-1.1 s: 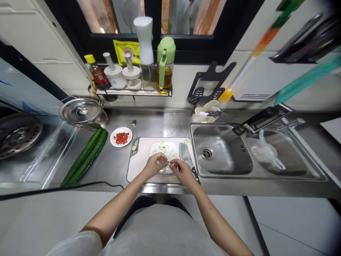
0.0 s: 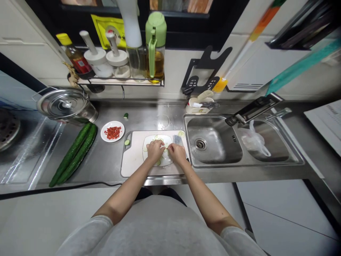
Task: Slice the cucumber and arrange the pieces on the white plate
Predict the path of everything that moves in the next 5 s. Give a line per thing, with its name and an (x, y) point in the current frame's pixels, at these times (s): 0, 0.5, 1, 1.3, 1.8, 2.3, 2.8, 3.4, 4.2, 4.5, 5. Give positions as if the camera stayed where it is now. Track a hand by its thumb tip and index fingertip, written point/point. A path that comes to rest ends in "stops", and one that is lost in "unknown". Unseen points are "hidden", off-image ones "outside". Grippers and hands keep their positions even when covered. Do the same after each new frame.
small red chili piece: hidden hidden hidden hidden hidden hidden hidden hidden hidden (114, 132) (129, 141)
left hand: (164, 147)/(163, 146) (167, 147)/(165, 146) (167, 147)/(165, 146) (167, 147)/(165, 146) (167, 148)/(165, 146) (165, 145)/(163, 145) (137, 139)/(135, 139) (109, 136)/(109, 136) (114, 133)/(114, 133) (116, 130)/(114, 131) (130, 138)/(127, 138)
right hand: (169, 148)/(169, 149) (169, 147)/(169, 149) (170, 147)/(170, 148) (170, 147)/(169, 148) (169, 148)/(169, 148) (172, 145)/(172, 145) (176, 144)/(175, 145) (176, 146)/(177, 147) (172, 150)/(172, 151) (172, 149)/(172, 151) (167, 150)/(167, 151)

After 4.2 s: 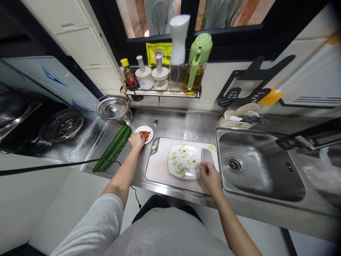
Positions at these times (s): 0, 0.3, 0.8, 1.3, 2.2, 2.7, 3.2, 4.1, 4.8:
small red chili piece: hidden (144, 137) (157, 147) (182, 166) hidden hidden hidden hidden hidden
left hand: (143, 137)/(144, 138) (146, 135)/(144, 136) (158, 145)/(155, 144) (183, 167)/(180, 166) (178, 167)/(177, 166) (181, 169)/(179, 167) (181, 169)/(179, 168) (177, 167)/(176, 166) (180, 168)/(178, 168)
right hand: (200, 165)/(200, 167) (200, 165)/(200, 166) (194, 164)/(194, 165) (185, 167)/(184, 167) (184, 170)/(184, 172) (184, 170)/(184, 171) (184, 169)/(184, 169) stops

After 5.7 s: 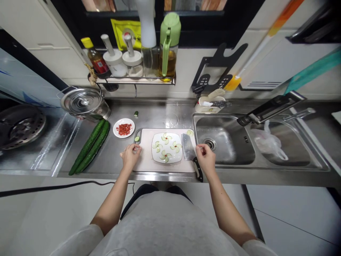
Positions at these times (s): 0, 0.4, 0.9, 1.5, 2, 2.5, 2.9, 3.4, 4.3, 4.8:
small red chili piece: hidden hidden hidden hidden hidden (125, 128) (125, 126) (157, 153) (162, 145) (158, 145)
left hand: (140, 148)/(139, 147) (133, 147)/(133, 147) (128, 135)/(128, 135) (123, 127)/(123, 127) (126, 128)/(125, 128) (125, 128)/(124, 127) (125, 124)/(125, 124) (158, 153)/(156, 152) (152, 144)/(150, 142) (153, 144)/(153, 143)
right hand: (198, 148)/(197, 148) (200, 152)/(199, 152) (195, 150)/(195, 150) (195, 149)/(195, 150) (192, 149)/(193, 150) (193, 150)/(193, 150) (191, 150)/(191, 150) (170, 155)/(167, 152) (164, 145)/(163, 148) (160, 144)/(159, 147)

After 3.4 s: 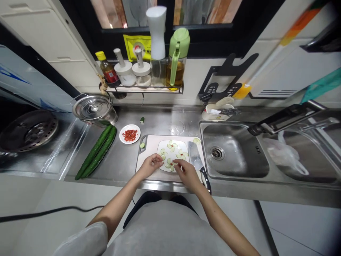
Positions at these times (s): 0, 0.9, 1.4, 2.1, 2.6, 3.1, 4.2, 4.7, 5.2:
small red chili piece: (163, 162) (167, 154) (162, 153) hidden hidden (163, 154) stops
left hand: (164, 163)/(161, 161) (157, 152)/(155, 150) (158, 152)/(158, 151) (161, 152)/(159, 152) (161, 153)/(160, 152) (160, 151)/(159, 151) (155, 151)/(154, 150) (157, 160)/(156, 156) (160, 163)/(158, 159)
right hand: (176, 165)/(173, 162) (169, 154)/(169, 157) (165, 152)/(164, 155) (164, 152)/(165, 155) (164, 152)/(165, 154) (166, 151)/(166, 152) (182, 144)/(181, 145) (190, 163)/(190, 163) (187, 166)/(187, 165)

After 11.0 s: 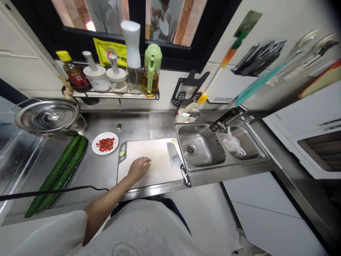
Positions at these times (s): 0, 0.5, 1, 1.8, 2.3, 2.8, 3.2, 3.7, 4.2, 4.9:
empty white square plate: hidden hidden (252, 212) (167, 136) (158, 128) stops
left hand: (149, 163)/(151, 162) (147, 165)/(148, 163) (151, 168)/(152, 166) (158, 144)/(155, 142) (148, 138)/(146, 135) (146, 139)/(145, 135) (146, 139)/(145, 135) (146, 138)/(146, 135) (123, 155)/(121, 150) (128, 154)/(125, 149)

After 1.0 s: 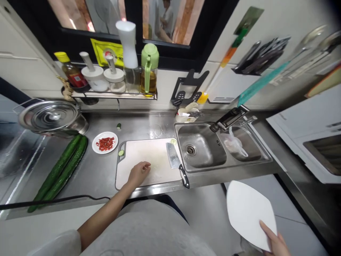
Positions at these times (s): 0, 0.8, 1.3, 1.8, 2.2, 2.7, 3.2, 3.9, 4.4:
empty white square plate: (250, 215) (166, 136) (157, 128) stops
short cucumber chunk with pale cut face: (121, 153) (121, 153) (121, 153) (121, 153) (121, 153) (121, 153) (121, 153) (123, 151) (138, 158)
left hand: (148, 168)/(150, 166) (156, 144)/(153, 142) (147, 138)/(145, 134) (145, 139)/(144, 135) (144, 139)/(144, 135) (145, 138)/(144, 134) (122, 154)/(120, 149) (127, 153)/(124, 148) (141, 161)/(138, 155)
right hand: (257, 220)/(267, 213) (172, 136)/(175, 133) (166, 130)/(166, 130) (165, 132)/(166, 132) (165, 133)/(167, 133) (164, 133)/(168, 131) (179, 144)/(180, 144) (180, 161)/(180, 161) (178, 165)/(180, 160)

